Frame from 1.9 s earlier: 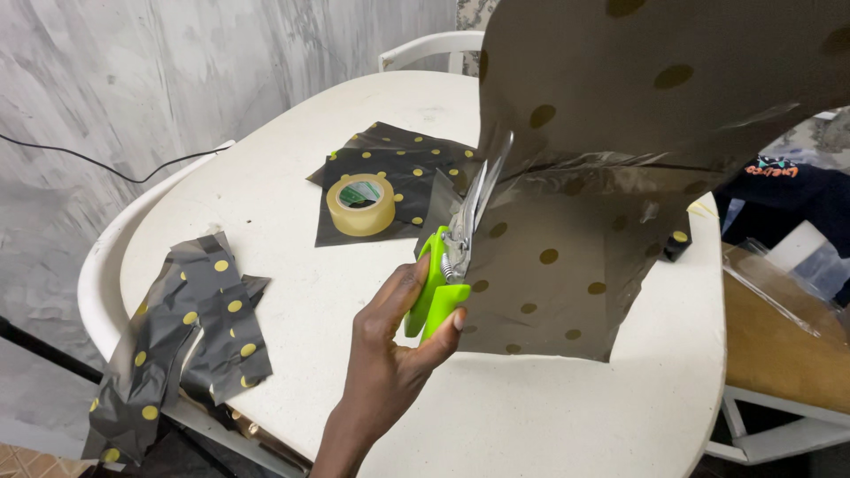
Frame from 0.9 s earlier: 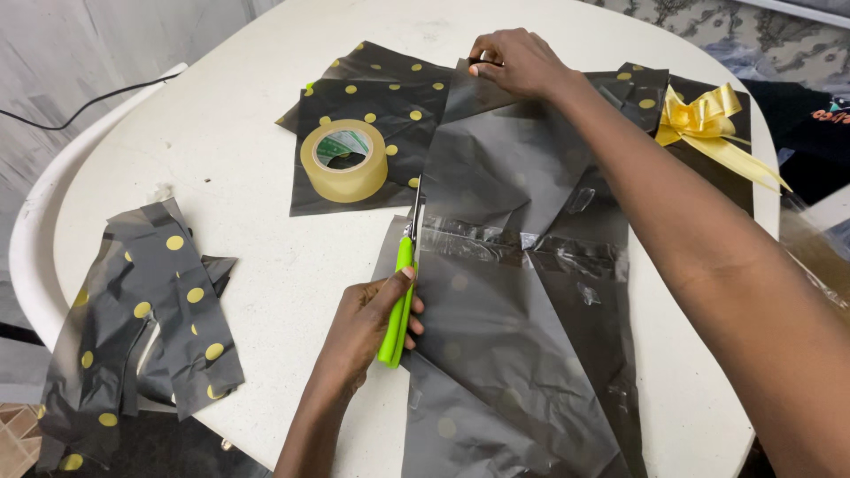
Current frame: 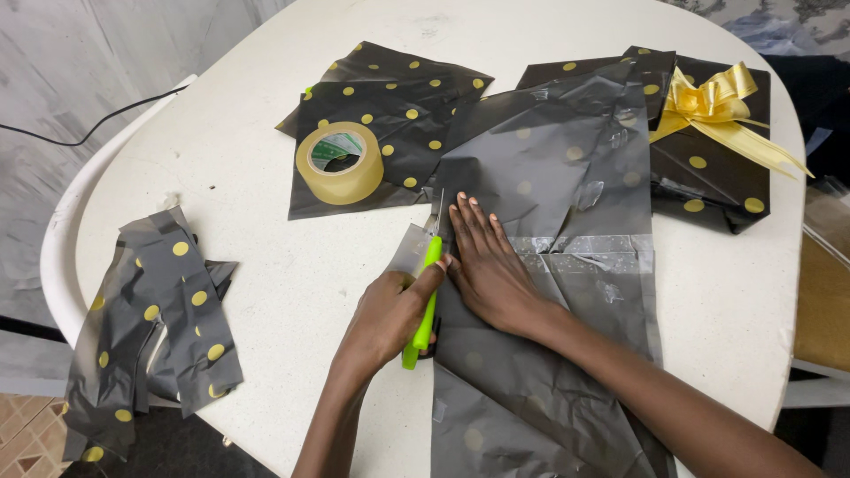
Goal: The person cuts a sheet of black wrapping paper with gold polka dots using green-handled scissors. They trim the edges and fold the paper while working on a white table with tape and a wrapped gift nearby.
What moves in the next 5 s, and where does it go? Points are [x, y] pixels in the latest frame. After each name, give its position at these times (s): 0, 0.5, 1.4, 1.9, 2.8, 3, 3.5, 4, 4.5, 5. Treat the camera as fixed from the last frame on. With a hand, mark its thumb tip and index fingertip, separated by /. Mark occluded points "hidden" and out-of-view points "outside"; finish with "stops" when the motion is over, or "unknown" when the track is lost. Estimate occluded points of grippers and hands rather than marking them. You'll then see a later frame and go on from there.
green-handled scissors: [432, 259] [439, 260] [435, 261] [434, 261] [437, 257] [437, 253] [435, 256] [437, 249] [440, 247] [439, 242]
left hand: [441, 267]/[430, 318] [452, 269]/[433, 325] [451, 274]/[422, 319] [451, 275]/[422, 314] [454, 272]/[427, 310] [454, 269]/[427, 307] [454, 271]/[428, 309] [453, 264]/[427, 296] [455, 263]/[430, 294] [455, 257]/[430, 286]

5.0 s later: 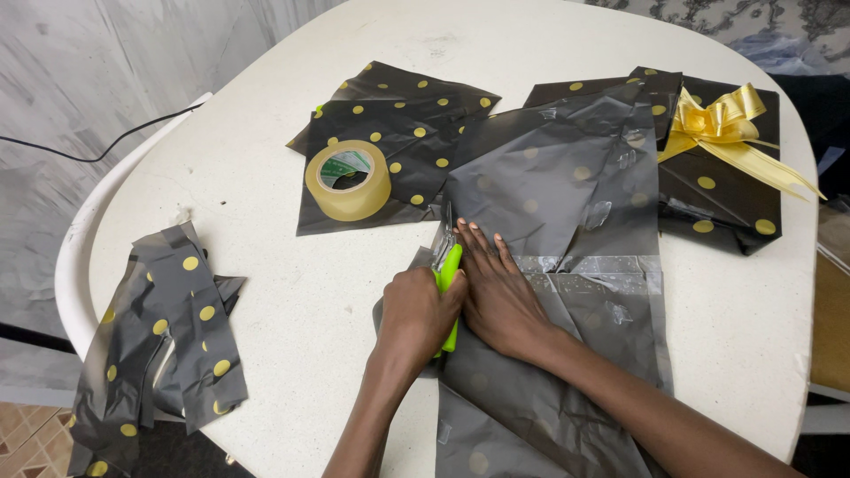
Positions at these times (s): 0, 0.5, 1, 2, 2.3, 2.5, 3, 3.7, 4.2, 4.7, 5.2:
green-handled scissors: [448, 259] [448, 256] [449, 251] [449, 244] [451, 238] [452, 234] [450, 231] [450, 225] [452, 219] stops
left hand: [463, 274]/[438, 303] [462, 272]/[438, 299] [463, 265]/[436, 281] [465, 260]/[440, 280] [466, 254]/[441, 273] [467, 249]/[442, 269] [465, 246]/[440, 266] [466, 236]/[440, 254] [469, 229]/[441, 248] stops

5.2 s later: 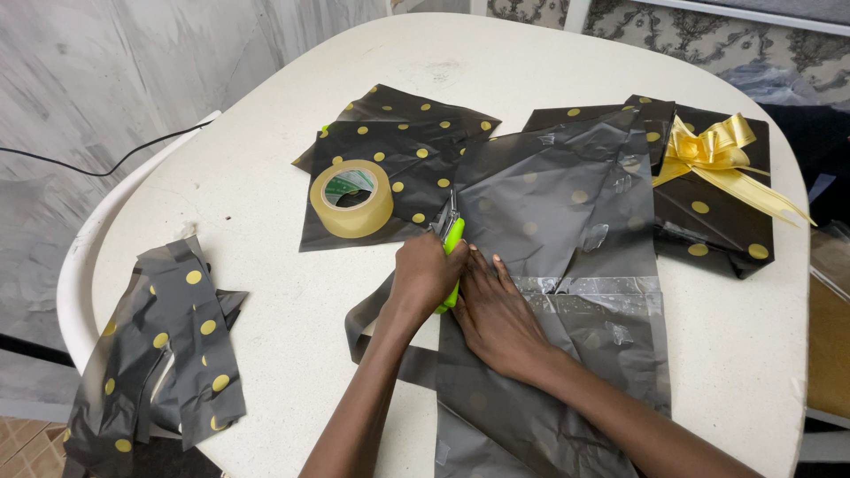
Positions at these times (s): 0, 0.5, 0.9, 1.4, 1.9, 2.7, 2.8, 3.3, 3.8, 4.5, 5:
green-handled scissors: [452, 234] [439, 223] [355, 209] [284, 217] [266, 259] stops
large taped black polka-dot wrapping sheet: [554, 297] [554, 297] [554, 297] [554, 297] [554, 297] [554, 297] [554, 297] [554, 297] [552, 294] [538, 322] [538, 322]
narrow strip of polka-dot paper: [356, 329] [356, 329] [356, 329] [356, 329] [356, 329] [356, 329] [360, 336] [364, 336] [370, 344] [369, 336] [362, 352]
left hand: [465, 244]/[441, 262] [449, 227]/[434, 262] [356, 194]/[394, 224] [312, 212]/[327, 242] [316, 258]/[263, 265] [366, 238]/[336, 234] [402, 259]/[370, 250] [391, 265]/[388, 266] [410, 279]/[403, 273] [360, 313]/[373, 290] [384, 287]/[392, 266]
right hand: [457, 305]/[464, 260] [453, 298]/[459, 254] [454, 279]/[457, 247] [511, 202]/[485, 204] [499, 273]/[501, 252] [488, 296]/[495, 246] [486, 295]/[495, 246] [570, 222]/[585, 193] [624, 231]/[654, 210] [467, 309]/[481, 271] [406, 327]/[396, 297]

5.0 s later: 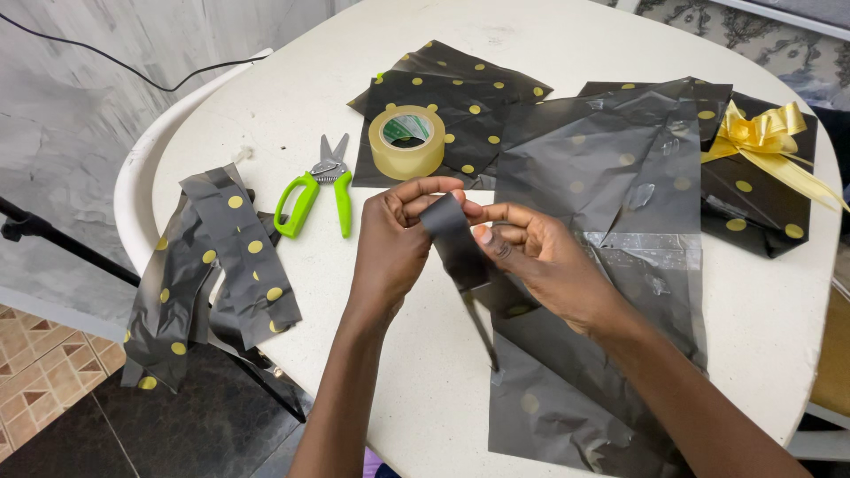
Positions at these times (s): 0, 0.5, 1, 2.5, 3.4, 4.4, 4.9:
large taped black polka-dot wrapping sheet: [599, 252] [599, 252] [599, 252] [599, 252] [599, 252] [583, 239] [585, 240]
narrow strip of polka-dot paper: [456, 242] [475, 224] [464, 221] [425, 226] [277, 250] [262, 233] [262, 233]
left hand: [461, 199]/[464, 184] [405, 173]/[367, 141] [448, 201]/[457, 181] [421, 218]/[424, 201] [254, 199]/[221, 178] [495, 190]/[481, 182] [489, 188]/[484, 176]
right hand: [481, 236]/[461, 217] [498, 249]/[481, 219] [483, 227]/[467, 197] [465, 196]/[467, 197] [477, 234]/[480, 210] [696, 145]/[726, 128] [670, 107]/[713, 80]

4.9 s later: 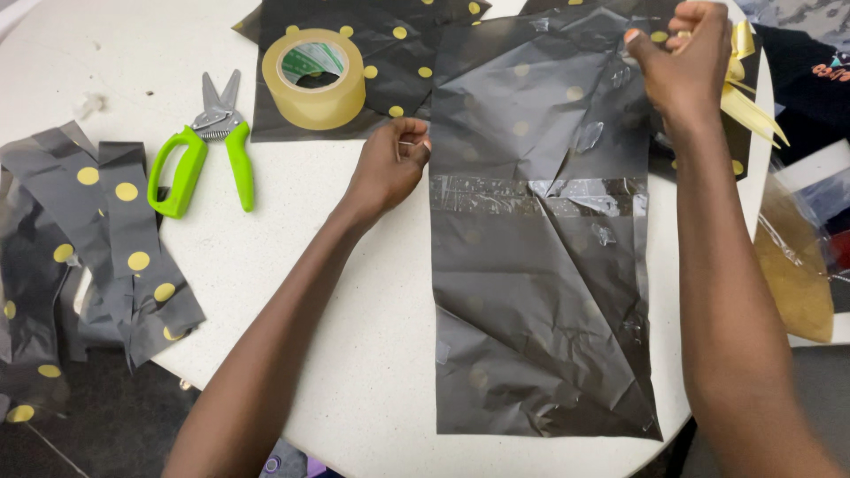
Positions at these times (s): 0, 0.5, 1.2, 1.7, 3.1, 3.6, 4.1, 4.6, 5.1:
large taped black polka-dot wrapping sheet: [541, 206] [533, 200] [516, 172] [529, 113] [471, 118] [468, 150] [469, 147] [467, 177] [473, 183]
left hand: [429, 143]/[423, 127] [422, 146]/[416, 128] [430, 164]/[415, 149] [365, 235]/[348, 214] unknown
right hand: [630, 39]/[678, 5] [478, 33]/outside outside outside [572, 319]/[577, 335] [510, 333]/[496, 356] [547, 316]/[543, 316] [558, 360]/[551, 350] [577, 262]/[600, 234]

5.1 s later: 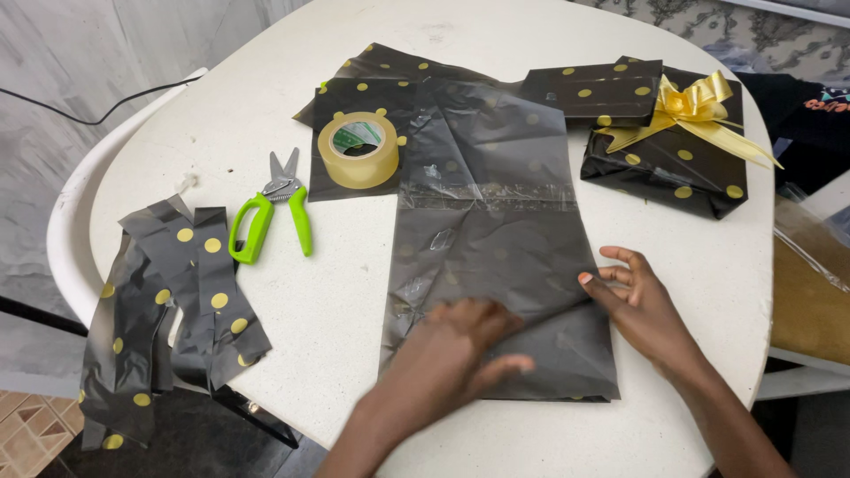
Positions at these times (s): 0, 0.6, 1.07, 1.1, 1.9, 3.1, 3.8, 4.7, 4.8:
green-handled scissors: [278, 202] [278, 202] [278, 202] [278, 202] [278, 202] [278, 202] [278, 201] [339, 374] [348, 391]
large taped black polka-dot wrapping sheet: [487, 219] [485, 216] [474, 180] [473, 177] [439, 198] [451, 185] stops
roll of clear yellowish tape: [359, 149] [355, 148] [330, 116] [325, 113] [280, 103] stops
left hand: [516, 365]/[504, 322] [387, 171]/[367, 153] [360, 137]/[341, 134] [356, 133]/[338, 129] [342, 130]/[325, 111] [307, 182]/[294, 178] [316, 223]/[264, 209] [324, 428]/[356, 409] [339, 452]/[360, 432]
right hand: [584, 277]/[606, 255] [540, 165]/[539, 178] [524, 112]/[531, 91] [524, 109]/[532, 89] [483, 120]/[491, 119] [471, 117]/[496, 74] [414, 348]/[410, 298] [424, 336]/[415, 308] [418, 340]/[412, 313]

